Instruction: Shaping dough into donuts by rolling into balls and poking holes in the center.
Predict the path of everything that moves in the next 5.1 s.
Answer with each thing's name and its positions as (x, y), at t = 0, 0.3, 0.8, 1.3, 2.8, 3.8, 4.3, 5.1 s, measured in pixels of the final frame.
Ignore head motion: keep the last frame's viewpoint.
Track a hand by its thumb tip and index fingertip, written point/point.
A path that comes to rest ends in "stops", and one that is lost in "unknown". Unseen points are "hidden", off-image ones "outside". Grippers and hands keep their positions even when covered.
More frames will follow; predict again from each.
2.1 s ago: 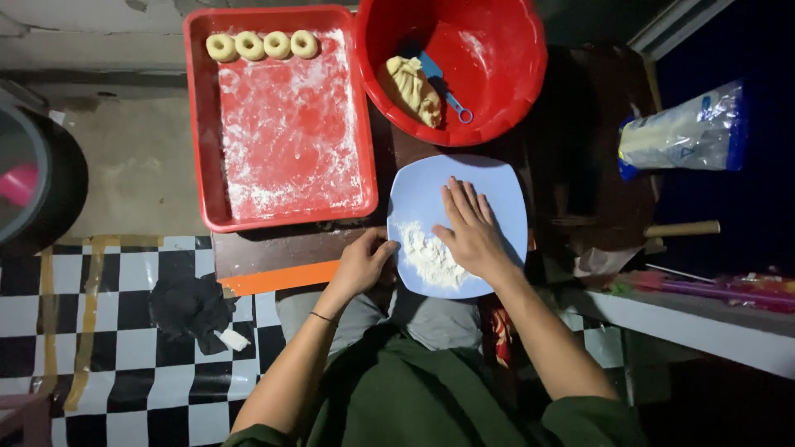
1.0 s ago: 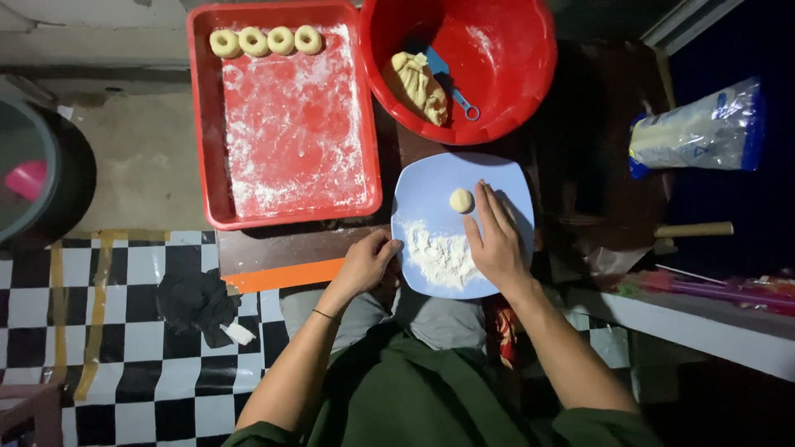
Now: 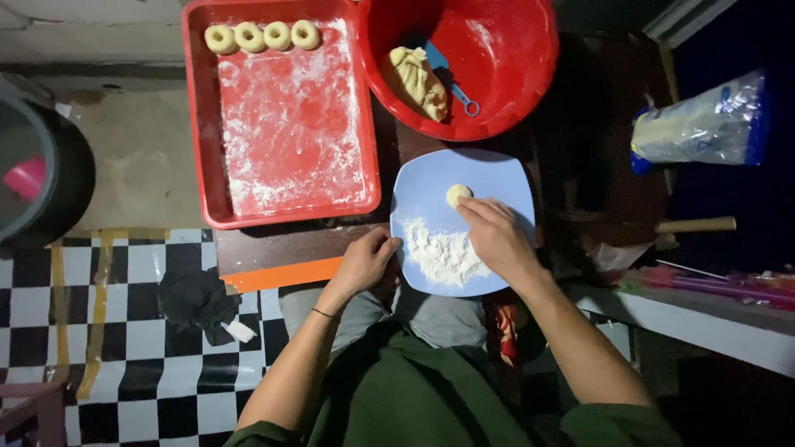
right hand: (473, 219)/(459, 205) (474, 204)/(462, 195) (469, 209)/(455, 203) (470, 199)/(459, 194) (461, 201)/(466, 187) (462, 205)/(449, 182) (479, 214)/(464, 198) (465, 209)/(450, 198)

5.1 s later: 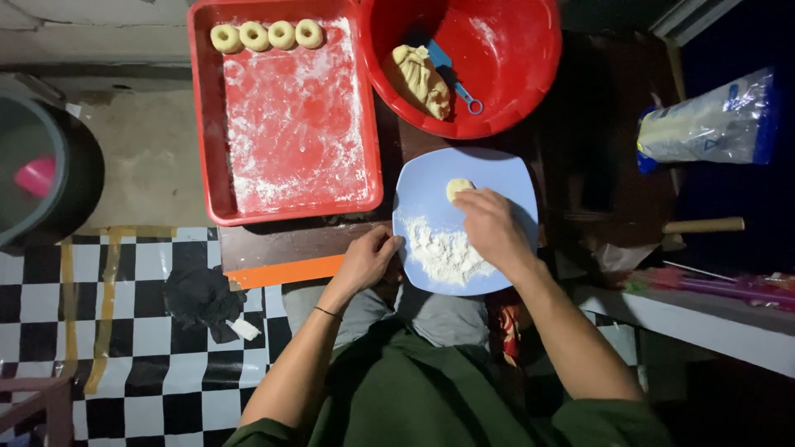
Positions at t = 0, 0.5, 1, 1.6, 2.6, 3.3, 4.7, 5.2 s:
small pale dough ball: (460, 190) (457, 189) (467, 189) (466, 190) (466, 188) (461, 189) (467, 173) (468, 174)
right hand: (468, 209)/(453, 198) (455, 196)/(467, 183) (460, 194)/(462, 178) (459, 192)/(466, 182) (457, 190)/(467, 181) (452, 190)/(461, 181) (453, 181)/(462, 170) (455, 181)/(464, 167)

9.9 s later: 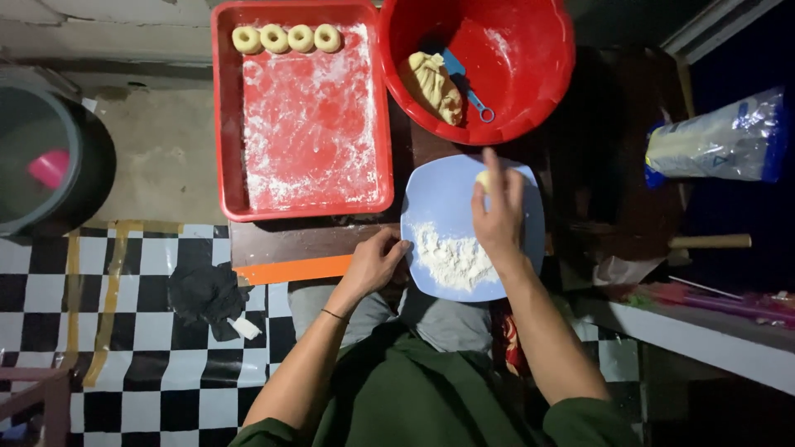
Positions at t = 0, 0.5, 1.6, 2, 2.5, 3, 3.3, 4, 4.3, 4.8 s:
small pale dough ball: (483, 180) hidden (475, 188) (472, 192) (469, 197) (472, 190) (470, 189) (480, 201) (469, 193) (475, 191)
left hand: (406, 245)/(402, 245) (406, 243)/(404, 244) (407, 245)/(404, 246) (405, 245)/(401, 244) (406, 246)/(400, 245) (405, 245)/(401, 244) (404, 245)/(402, 242) (405, 245)/(400, 245) (406, 243)/(401, 243) (391, 236)/(391, 224)
right hand: (473, 187)/(480, 162) (464, 190)/(473, 160) (460, 198)/(473, 175) (459, 197)/(467, 173) (457, 199)/(466, 178) (459, 201)/(471, 180) (457, 195)/(477, 160) (464, 197)/(479, 186) (456, 201)/(468, 176) (460, 203)/(471, 170)

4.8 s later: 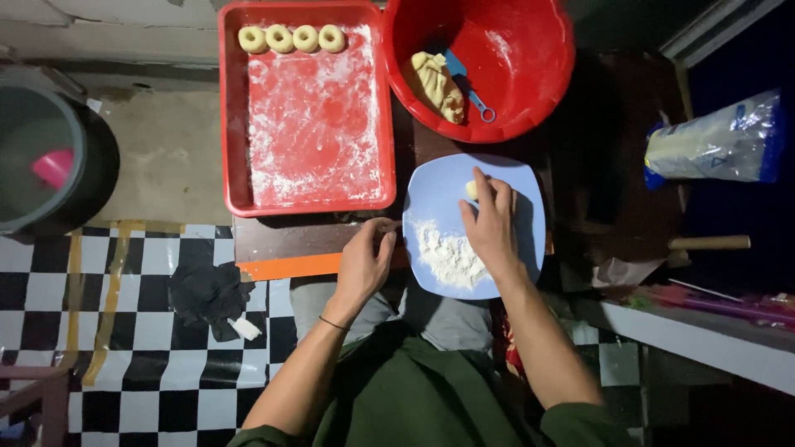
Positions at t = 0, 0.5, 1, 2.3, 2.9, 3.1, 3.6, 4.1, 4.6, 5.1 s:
small pale dough ball: (473, 190) (406, 225) hidden hidden hidden hidden hidden hidden (419, 230) (453, 224)
left hand: (391, 234)/(391, 222) (396, 182)/(429, 183) (380, 176)/(443, 162) (385, 213)/(427, 204) (388, 195)/(450, 176) (412, 225)/(439, 209) (404, 196)/(455, 189) (421, 238)/(455, 223) (402, 173)/(447, 176) (432, 202)/(459, 186)
right hand: (458, 202)/(470, 169) (459, 200)/(462, 165) (378, 274)/(391, 185) (377, 299)/(379, 213) (382, 305)/(382, 221) (384, 310)/(376, 216) (395, 277)/(385, 220) (379, 266)/(376, 191) (435, 219)/(445, 164) (439, 236)/(455, 208)

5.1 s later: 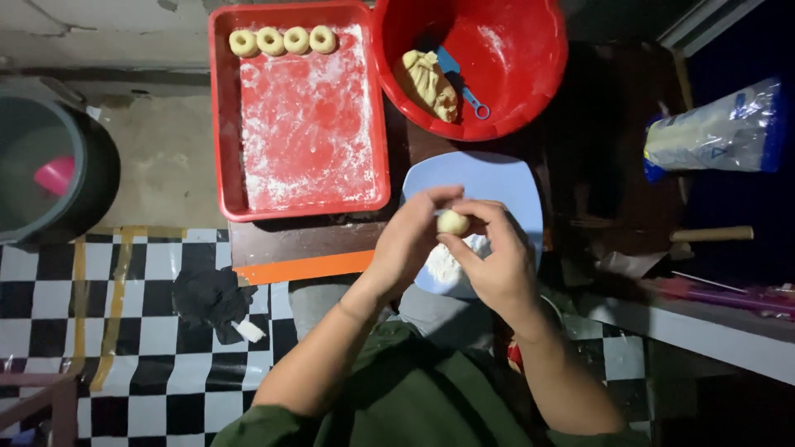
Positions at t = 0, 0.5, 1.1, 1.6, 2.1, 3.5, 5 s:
small pale dough ball: (452, 223) (447, 226) (449, 231) (400, 213) (425, 222) (427, 225) (441, 240)
left hand: (430, 202)/(458, 184) (449, 236)/(445, 215) (428, 214)/(445, 202) (380, 180)/(421, 181) (404, 192)/(448, 187) (409, 197)/(451, 195) (414, 186)/(469, 177)
right hand: (437, 236)/(453, 207) (450, 235)/(455, 217) (448, 236)/(451, 222) (442, 249)/(446, 245) (439, 231)/(441, 228) (437, 241)/(420, 222) (436, 244)/(441, 234)

